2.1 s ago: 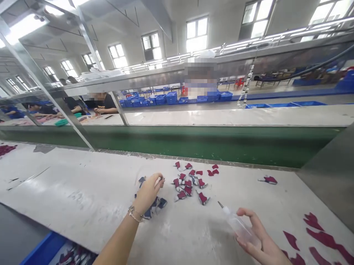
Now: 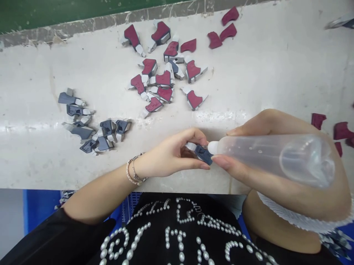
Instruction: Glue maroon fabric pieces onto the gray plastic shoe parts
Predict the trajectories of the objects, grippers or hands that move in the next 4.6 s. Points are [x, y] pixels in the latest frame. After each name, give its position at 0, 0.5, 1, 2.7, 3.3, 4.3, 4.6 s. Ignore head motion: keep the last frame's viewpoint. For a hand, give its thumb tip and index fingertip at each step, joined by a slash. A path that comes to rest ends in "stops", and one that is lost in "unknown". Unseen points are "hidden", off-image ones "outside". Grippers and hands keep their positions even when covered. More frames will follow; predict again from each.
clear plastic glue bottle: [271, 156] [277, 165] hidden [324, 136] [231, 124] stops
maroon fabric piece: hidden hidden hidden hidden hidden [250, 169] [234, 170]
left hand: [211, 167]/[208, 150] [208, 164]/[206, 145] [209, 163]/[205, 144] [210, 172]/[202, 150] [215, 173]/[202, 151] [213, 170]/[204, 153] [212, 167]/[204, 150]
right hand: [214, 159]/[236, 150] [215, 165]/[240, 156] unknown

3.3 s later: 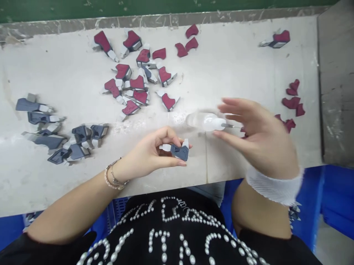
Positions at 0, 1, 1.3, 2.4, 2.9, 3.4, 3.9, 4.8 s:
gray plastic shoe part: [179, 151] [177, 154] [176, 151] [176, 151] [179, 152] [180, 158] [177, 156] [183, 160]
maroon fabric piece: hidden [208, 161] [196, 163] [180, 155] [181, 155] [182, 163] [179, 157] [183, 166]
left hand: [188, 166]/[177, 147] [187, 163]/[179, 149] [186, 160]/[178, 147] [188, 162]/[182, 152] [189, 166]/[184, 154] [189, 172]/[186, 161] [189, 169]/[185, 155] [191, 175]/[192, 165]
right hand: [220, 129]/[226, 103] [215, 158]/[212, 160] [202, 165]/[204, 155] [185, 154]/[192, 155] [188, 154]/[199, 156] [189, 154]/[189, 158] [191, 157]/[186, 149] [197, 164]/[191, 164]

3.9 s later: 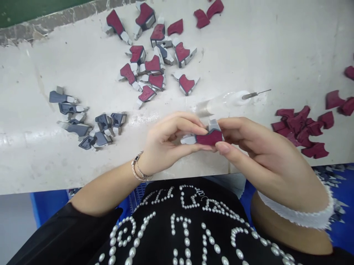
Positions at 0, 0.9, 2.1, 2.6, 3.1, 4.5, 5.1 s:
clear plastic glue bottle: [222, 103] [222, 103] [222, 103] [221, 107] [225, 106] [337, 107] hidden
gray plastic shoe part: [206, 136] [210, 143] [292, 69] [203, 50] stops
maroon fabric piece: [209, 138] [210, 149] [291, 67] [206, 45] stops
gray plastic shoe part: [118, 119] [118, 119] [118, 119] [118, 119] [118, 119] [193, 124] [203, 137]
gray shoe part with maroon fabric: [147, 93] [147, 93] [147, 93] [147, 93] [147, 93] [177, 97] [173, 77]
left hand: [214, 155]/[210, 139] [215, 162]/[215, 152] unknown
right hand: [216, 141]/[209, 133] [223, 150]/[215, 150] [291, 51]/[269, 77] [219, 111]/[216, 97] [205, 109]/[202, 99] [324, 127]/[257, 110] [237, 150]/[252, 124]

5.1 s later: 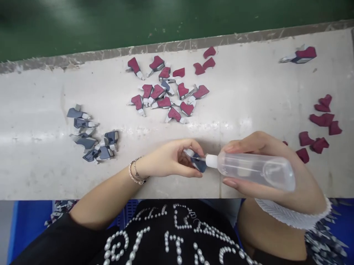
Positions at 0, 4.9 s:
clear plastic glue bottle: [254, 169] [313, 163]
left hand: [206, 178]/[204, 158] [203, 174]/[196, 154]
right hand: [221, 178]/[231, 159] [282, 158]/[285, 138]

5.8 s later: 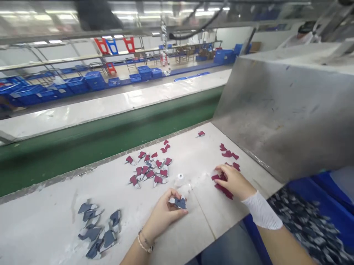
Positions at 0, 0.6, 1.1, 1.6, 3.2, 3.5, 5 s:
maroon fabric piece: [216, 177] hidden hidden [197, 202] [185, 204] [185, 203] hidden
left hand: [189, 209]/[179, 200] [190, 222]/[181, 198] unknown

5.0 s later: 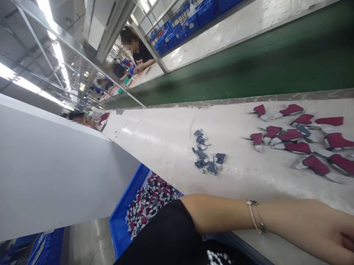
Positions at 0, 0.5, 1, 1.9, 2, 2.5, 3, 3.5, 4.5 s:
gray plastic shoe part: hidden outside outside [265, 148] stops
maroon fabric piece: hidden outside outside [266, 146] stops
gray plastic shoe part: [220, 158] [220, 158] [220, 158] [249, 161] [305, 184] outside outside outside outside

